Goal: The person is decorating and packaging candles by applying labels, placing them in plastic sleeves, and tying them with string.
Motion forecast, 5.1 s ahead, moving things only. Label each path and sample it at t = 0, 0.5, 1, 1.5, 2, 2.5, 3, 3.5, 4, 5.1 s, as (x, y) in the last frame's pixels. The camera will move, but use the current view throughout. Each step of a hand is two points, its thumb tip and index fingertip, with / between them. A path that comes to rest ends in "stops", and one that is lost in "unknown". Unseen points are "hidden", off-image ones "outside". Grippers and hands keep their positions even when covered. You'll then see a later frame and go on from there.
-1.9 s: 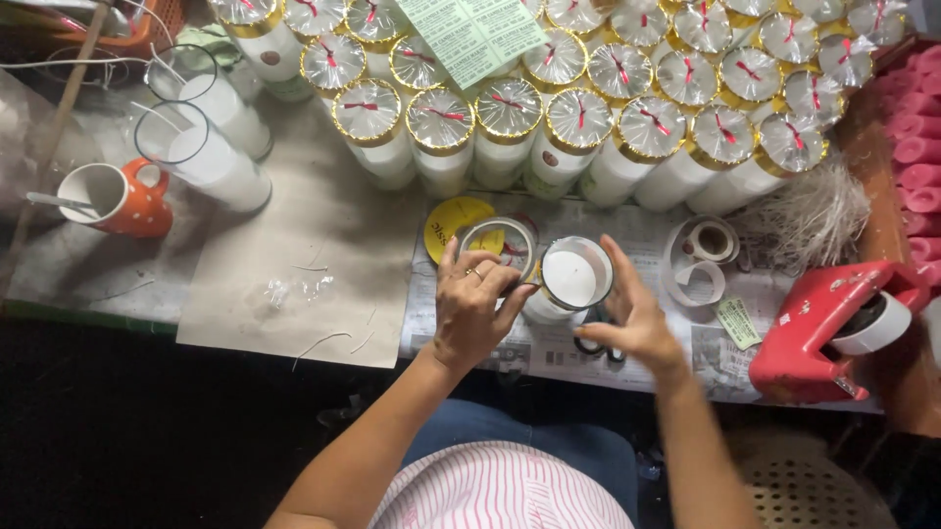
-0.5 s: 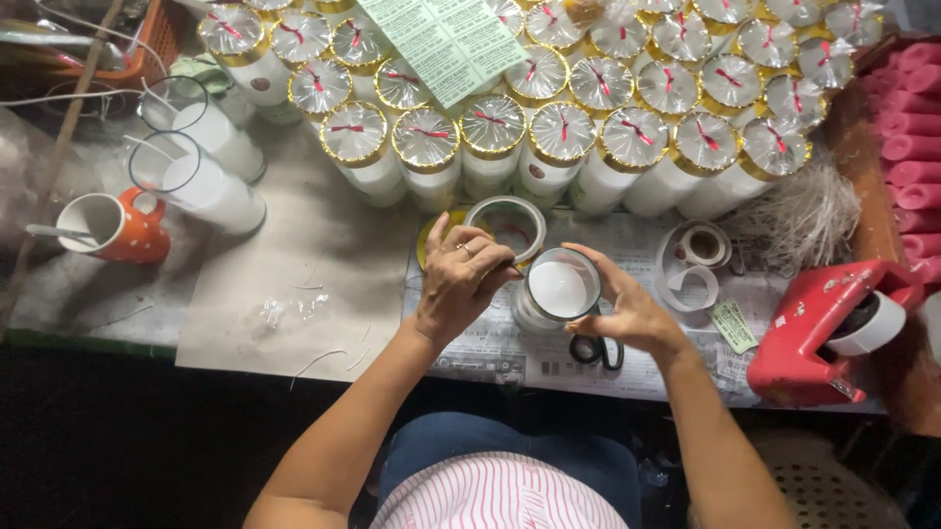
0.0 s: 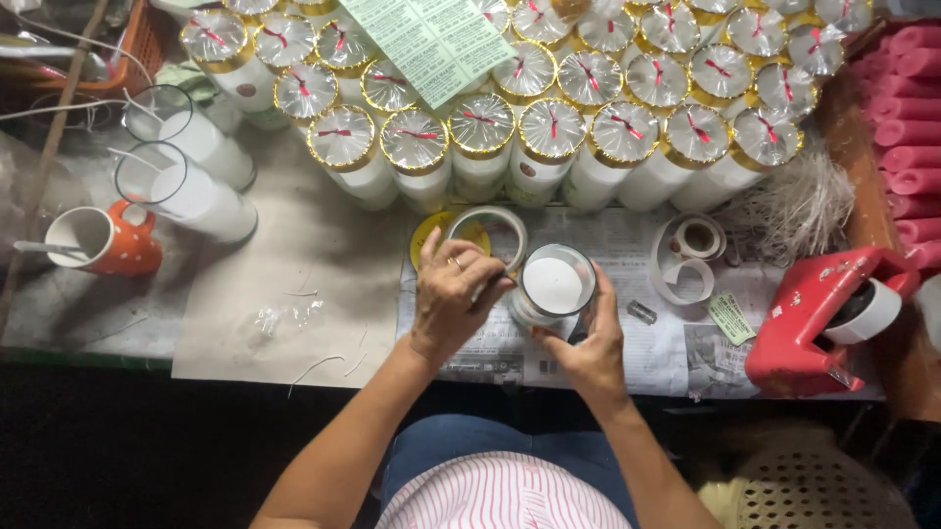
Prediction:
roll of gold tape: (487, 240) (475, 274) (469, 203) (508, 220) (478, 246) (475, 274) (468, 209) (500, 222) (485, 238) (501, 211)
left hand: (517, 281)/(504, 274) (524, 305)/(508, 302) (489, 242)/(477, 235) (518, 252)/(508, 244) (505, 278)/(491, 269) (522, 306)/(507, 305) (487, 250)/(472, 242) (512, 256)/(502, 248) (510, 278)/(498, 269) (511, 245)/(503, 235)
right hand: (525, 333)/(585, 265) (523, 314)/(589, 249) (526, 323)/(579, 246) (539, 334)/(562, 238) (542, 339)/(593, 253) (519, 317)/(585, 246) (524, 321)/(577, 253) (539, 335)/(557, 242) (537, 343)/(590, 266) (534, 334)/(564, 248)

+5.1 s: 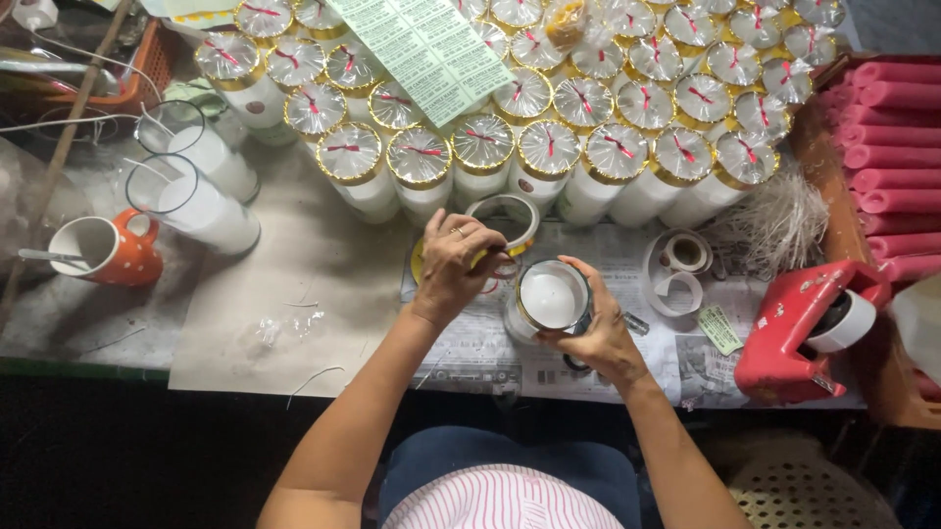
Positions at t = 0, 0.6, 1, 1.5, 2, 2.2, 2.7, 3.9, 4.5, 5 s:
white candle in glass jar: (547, 300) (544, 297) (554, 293) (555, 293) (553, 293) (553, 293) (553, 293) (553, 293) (547, 292) (561, 282)
roll of gold tape: (501, 225) (498, 244) (481, 277) (474, 244) (489, 246) (485, 249) (483, 258) (443, 245) (392, 280) (392, 280)
black-handled scissors: (579, 353) (579, 353) (579, 353) (579, 353) (579, 353) (582, 339) (626, 314) hidden (597, 307) (600, 310)
left hand: (511, 257)/(503, 247) (510, 276)/(501, 266) (526, 309)/(513, 309) (499, 287)/(484, 282) (517, 278)/(504, 275) (515, 276)/(502, 277) (513, 285)/(498, 282) (465, 284)/(462, 282) (537, 348)/(530, 248) (592, 330)/(517, 250)
right hand: (534, 342)/(562, 260) (549, 347)/(593, 269) (537, 346)/(574, 252) (534, 326)/(576, 255) (559, 336)/(597, 265) (580, 355)/(595, 338) (651, 344)/(668, 304) (618, 210)/(623, 212) (593, 321)/(602, 294) (843, 357)/(831, 362)

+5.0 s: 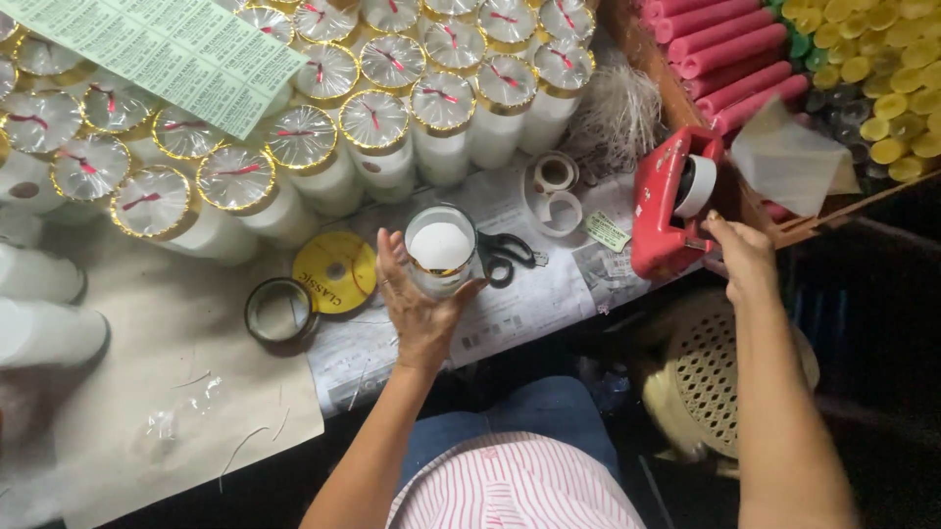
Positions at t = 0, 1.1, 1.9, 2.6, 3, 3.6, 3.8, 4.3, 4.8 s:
strip of clear tape: (703, 223) (593, 302) (470, 321) (451, 290) (446, 282) (448, 270) (448, 271) (436, 277) (444, 279)
left hand: (484, 283)/(380, 235) (420, 313)/(382, 282) (463, 318)/(459, 317) (418, 290)/(412, 285) (413, 280)/(407, 276) (418, 262)/(412, 259) (415, 260)/(407, 257) (408, 277)/(405, 278) (441, 272)/(434, 279)
right hand: (710, 215)/(704, 222) (597, 295)/(594, 295) (527, 282)/(515, 273) (485, 281)/(490, 279) (481, 276)/(486, 276) (474, 263)/(486, 252) (480, 258)/(488, 243) (477, 277)/(474, 275) (450, 274)/(452, 273)

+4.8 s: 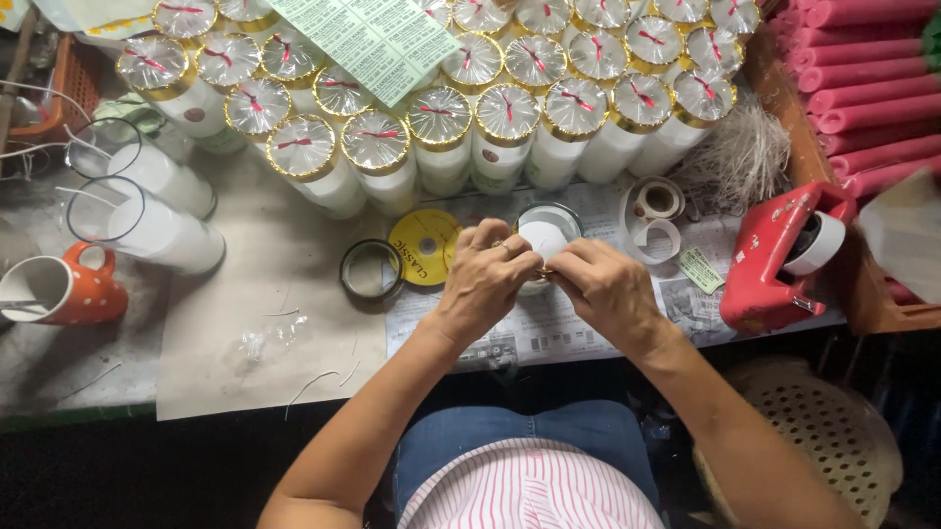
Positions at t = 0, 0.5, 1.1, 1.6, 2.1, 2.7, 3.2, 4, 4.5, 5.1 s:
strip of clear tape: hidden hidden (807, 273) (746, 336) (652, 340) (529, 307) (540, 313) (537, 280) (535, 273) (539, 265)
left hand: (542, 266)/(533, 271) (551, 278)/(532, 270) (555, 271)/(533, 251) (500, 267)/(491, 252) (558, 281)/(515, 196) (549, 356)/(517, 302) (528, 313)/(522, 319) (504, 272)/(496, 270) (505, 267)/(498, 264) (513, 250)/(505, 239)
right hand: (549, 270)/(552, 270) (750, 231)/(748, 232) (817, 267)/(821, 268) (763, 332)/(761, 337) (658, 319)/(650, 324) (545, 298)/(551, 311) (600, 274)/(580, 274) (571, 282)/(574, 283) (567, 276)/(573, 279) (569, 261)/(580, 254)

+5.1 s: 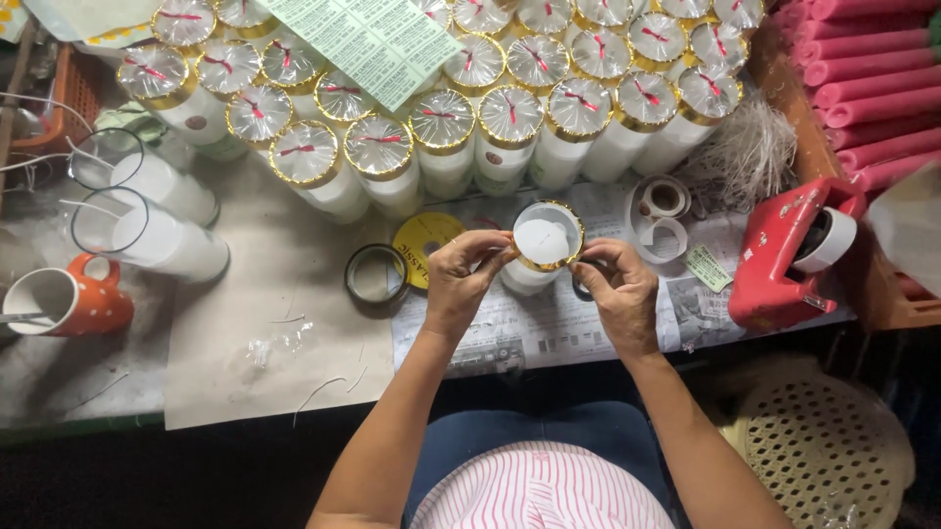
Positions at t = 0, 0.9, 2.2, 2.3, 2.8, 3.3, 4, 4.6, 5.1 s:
strip of clear tape: hidden hidden (840, 277) (813, 322) (681, 327) (576, 309) (548, 318) (540, 290) (540, 278)
left hand: (518, 252)/(510, 241) (532, 261)/(536, 264) (518, 271)/(500, 250) (505, 268)/(493, 247) (494, 285)/(481, 236) (563, 298)/(489, 211) (535, 316)/(529, 323) (513, 284)/(507, 282) (514, 273)/(508, 269)
right hand: (575, 261)/(585, 254) (545, 273)/(540, 262) (855, 277)/(861, 281) (823, 318)/(825, 320) (692, 333)/(690, 332) (587, 293)/(576, 311) (623, 272)/(603, 274) (567, 289)/(572, 290) (567, 275)/(573, 276)

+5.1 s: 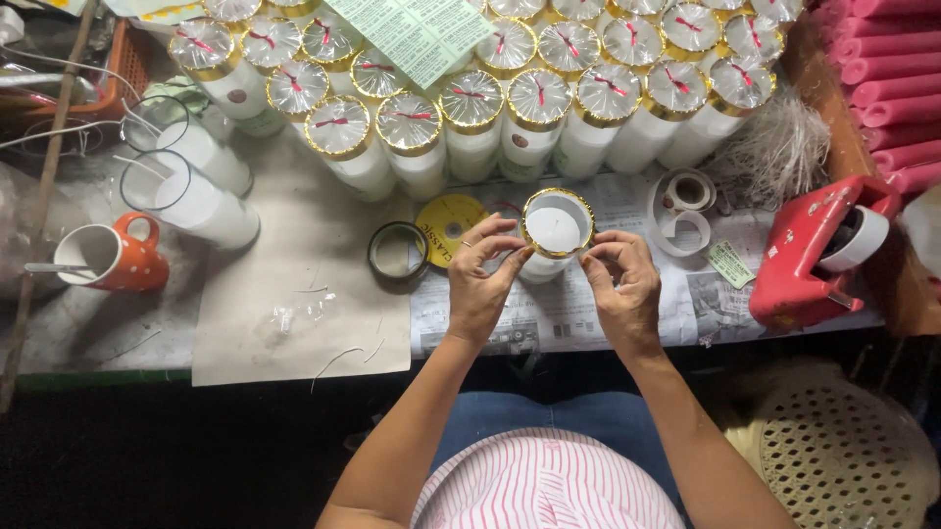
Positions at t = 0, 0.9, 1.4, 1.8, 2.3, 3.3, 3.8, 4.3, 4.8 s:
clear plastic sheet: hidden hidden hidden hidden outside outside outside (869, 188) (632, 359)
left hand: (532, 249)/(526, 245) (509, 237)/(508, 233) (542, 248)/(540, 257) (535, 268)/(546, 240) (451, 295)/(449, 281) (444, 304)/(442, 297) (452, 291)/(451, 284) (488, 256)/(489, 238) (596, 273)/(656, 278)
right hand: (584, 254)/(589, 256) (599, 251)/(602, 245) (556, 252)/(555, 254) (605, 247)/(608, 222) (920, 236)/outside outside outside (865, 217)/(833, 231) (669, 287)/(645, 296)

